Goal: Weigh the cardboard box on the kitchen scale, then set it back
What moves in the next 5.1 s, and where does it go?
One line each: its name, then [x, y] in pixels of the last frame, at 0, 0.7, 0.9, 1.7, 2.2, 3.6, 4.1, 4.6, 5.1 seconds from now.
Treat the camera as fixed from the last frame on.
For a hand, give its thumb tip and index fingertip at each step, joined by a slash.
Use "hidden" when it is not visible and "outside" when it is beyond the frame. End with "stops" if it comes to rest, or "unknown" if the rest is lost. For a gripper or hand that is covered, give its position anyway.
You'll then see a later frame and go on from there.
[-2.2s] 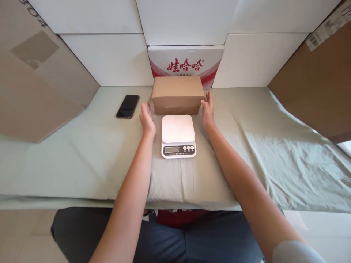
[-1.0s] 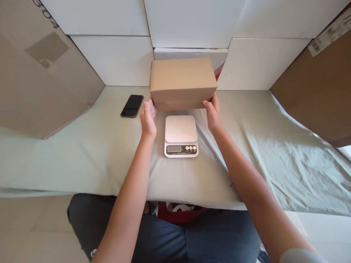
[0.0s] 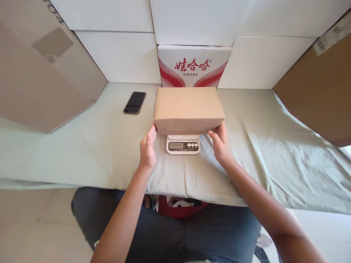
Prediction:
small brown cardboard box: [188, 111] [187, 110] [187, 110] [188, 111] [190, 83] [184, 94] [184, 94] [184, 91] [190, 104]
left hand: [146, 134]/[156, 122] [130, 132]/[143, 119] [134, 134]/[147, 120] [147, 139]/[155, 122] [152, 96]/[162, 88] [144, 100]/[153, 97] [153, 99]/[160, 97] [154, 98]/[160, 94] [147, 130]/[157, 116]
right hand: [208, 132]/[208, 122] [231, 130]/[235, 115] [224, 131]/[226, 117] [214, 129]/[210, 113] [211, 105]/[213, 91] [211, 103]/[210, 96] [203, 105]/[199, 97] [203, 102]/[201, 92] [214, 126]/[213, 110]

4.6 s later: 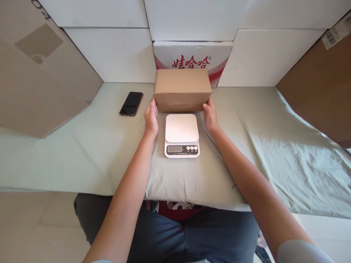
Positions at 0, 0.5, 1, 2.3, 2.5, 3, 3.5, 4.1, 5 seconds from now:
small brown cardboard box: [183, 90] [188, 105] [187, 111] [185, 111] [185, 111] [185, 111] [185, 111] [186, 112] [182, 89]
left hand: [150, 99]/[157, 94] [143, 134]/[154, 119] [142, 139]/[151, 123] [127, 132]/[140, 117] [129, 133]/[140, 117] [130, 133]/[142, 117] [134, 134]/[144, 118] [140, 138]/[149, 122] [152, 100]/[160, 97]
right hand: [203, 102]/[201, 91] [215, 129]/[213, 111] [211, 136]/[211, 119] [227, 129]/[227, 117] [226, 129]/[227, 117] [226, 128]/[225, 118] [225, 128]/[223, 118] [222, 132]/[218, 118] [206, 100]/[205, 92]

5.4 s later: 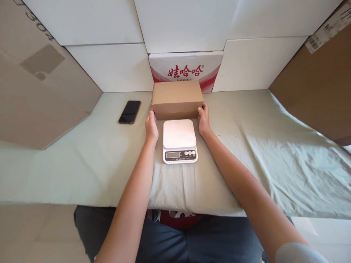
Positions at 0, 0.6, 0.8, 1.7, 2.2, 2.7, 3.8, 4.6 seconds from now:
small brown cardboard box: [177, 100] [177, 100] [177, 100] [177, 100] [180, 103] [184, 119] stops
left hand: [149, 108]/[157, 107] [132, 110]/[141, 104] [137, 108]/[145, 105] [146, 109]/[153, 104] [138, 126]/[146, 111] [142, 149]/[149, 131] [133, 135]/[141, 121] [133, 136]/[141, 122]
right hand: [198, 107]/[198, 102] [220, 105]/[220, 101] [217, 104]/[216, 101] unknown

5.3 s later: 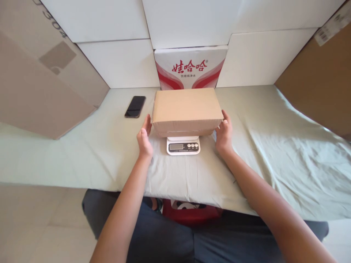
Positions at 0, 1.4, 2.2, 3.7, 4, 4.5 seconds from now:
small brown cardboard box: [186, 113] [182, 86] [182, 95] [183, 96] [182, 96] [181, 94]
left hand: [141, 128]/[149, 115] [153, 102]/[160, 99] [156, 103]/[163, 100] [151, 101]/[159, 99] stops
right hand: [223, 119]/[221, 110] [206, 95]/[204, 84] [201, 100]/[200, 95] [203, 103]/[201, 95] [202, 102]/[200, 96] [199, 99]/[199, 91]

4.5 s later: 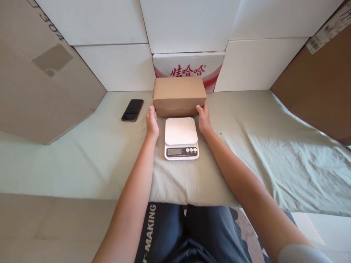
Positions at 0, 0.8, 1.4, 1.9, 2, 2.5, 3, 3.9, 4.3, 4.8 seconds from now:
small brown cardboard box: [179, 97] [184, 114] stops
left hand: [147, 103]/[155, 100] [146, 143]/[152, 127] [146, 142]/[151, 127] [146, 143]/[152, 126] [147, 142]/[152, 126] [118, 144]/[124, 126] [124, 142]/[132, 126] [132, 140]/[142, 125] [141, 142]/[149, 127] [144, 142]/[152, 128]
right hand: [197, 103]/[197, 95] [208, 134]/[210, 117] [207, 135]/[209, 121] [209, 133]/[210, 118] [208, 133]/[209, 119] [237, 122]/[239, 111] [231, 122]/[229, 117] [227, 124]/[224, 114] [217, 129]/[215, 115] [208, 133]/[207, 121]

